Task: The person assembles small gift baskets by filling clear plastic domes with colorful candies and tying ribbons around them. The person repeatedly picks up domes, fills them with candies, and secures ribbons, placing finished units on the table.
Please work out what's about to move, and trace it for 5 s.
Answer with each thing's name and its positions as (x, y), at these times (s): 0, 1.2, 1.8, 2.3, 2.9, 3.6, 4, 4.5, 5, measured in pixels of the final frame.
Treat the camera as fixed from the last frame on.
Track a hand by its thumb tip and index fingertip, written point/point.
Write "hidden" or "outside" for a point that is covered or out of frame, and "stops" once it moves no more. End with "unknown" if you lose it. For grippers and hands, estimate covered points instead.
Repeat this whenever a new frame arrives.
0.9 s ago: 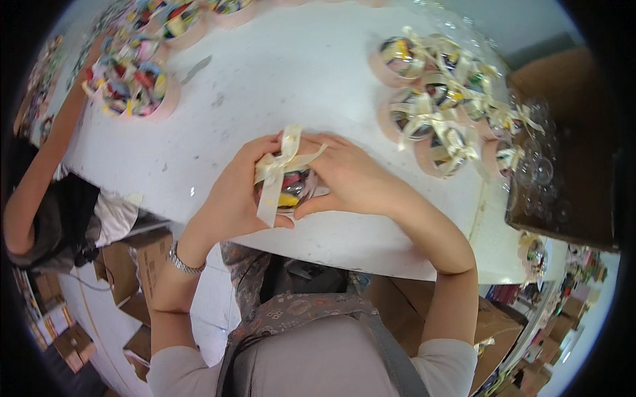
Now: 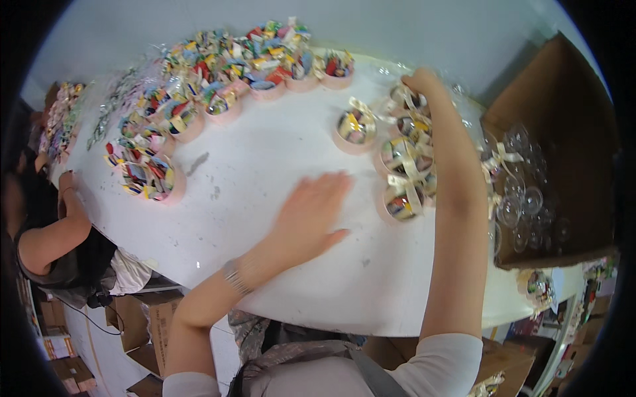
pink gift basket with dome and cream bow: (407, 98) (435, 114) (435, 114) hidden hidden hidden hidden hidden hidden
pink candy basket with cream ribbon: (159, 180) (159, 180) (159, 180) (159, 180) (159, 180) (159, 180) (159, 180) (160, 181) (214, 234)
clear plastic dome lid: hidden hidden hidden (292, 259) (279, 231) (268, 262) (240, 255) (272, 253) (290, 248)
clear plastic dome lid: hidden hidden hidden hidden hidden (274, 255) (313, 228) (315, 199) (315, 199)
clear plastic dome lid: hidden (363, 54) (238, 184) stops
clear plastic dome lid: hidden (430, 76) (369, 30) (307, 108) stops
clear plastic dome lid: hidden hidden hidden (387, 52) (324, 151) stops
left hand: (340, 232)/(346, 177) (383, 92)/(373, 58) (357, 57)/(340, 24) (270, 194)/(211, 130) (304, 206)/(302, 192) (289, 297)/(265, 222) (267, 273)/(230, 226) (193, 217)/(151, 185) (219, 253)/(164, 191)
right hand: (402, 80)/(412, 82) (419, 90)/(438, 67) (369, 50)/(382, 14) (383, 63)/(387, 48) (341, 187)/(337, 168) (283, 295)/(270, 227) (312, 227)/(310, 202) (271, 268)/(264, 232) (288, 263)/(289, 220)

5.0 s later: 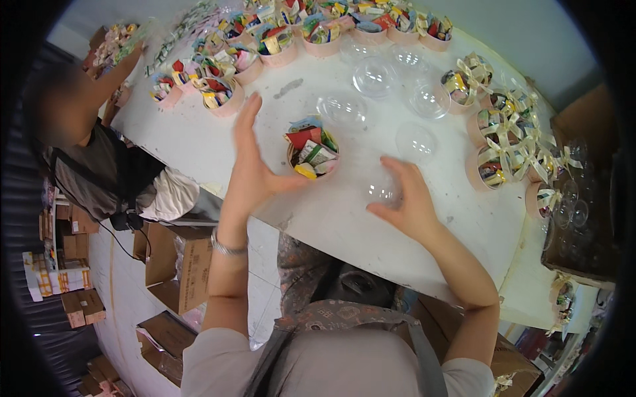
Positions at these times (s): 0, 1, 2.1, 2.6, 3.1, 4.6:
pink candy basket with cream ribbon: (312, 153) (383, 228) (380, 222) (385, 226) (378, 213) (376, 209)
clear plastic dome lid: (383, 187) (385, 231) (383, 224) (387, 225) (378, 213) (374, 207)
left hand: (311, 175)/(262, 98) (369, 252)/(379, 212) (350, 184)/(354, 177) (356, 215)/(365, 195) (375, 240)/(389, 173) (373, 240)/(365, 175)
right hand: (372, 203)/(385, 159) (362, 248)/(394, 212) (371, 243)/(382, 214) (369, 247)/(379, 207) (377, 234)/(381, 175) (371, 238)/(372, 186)

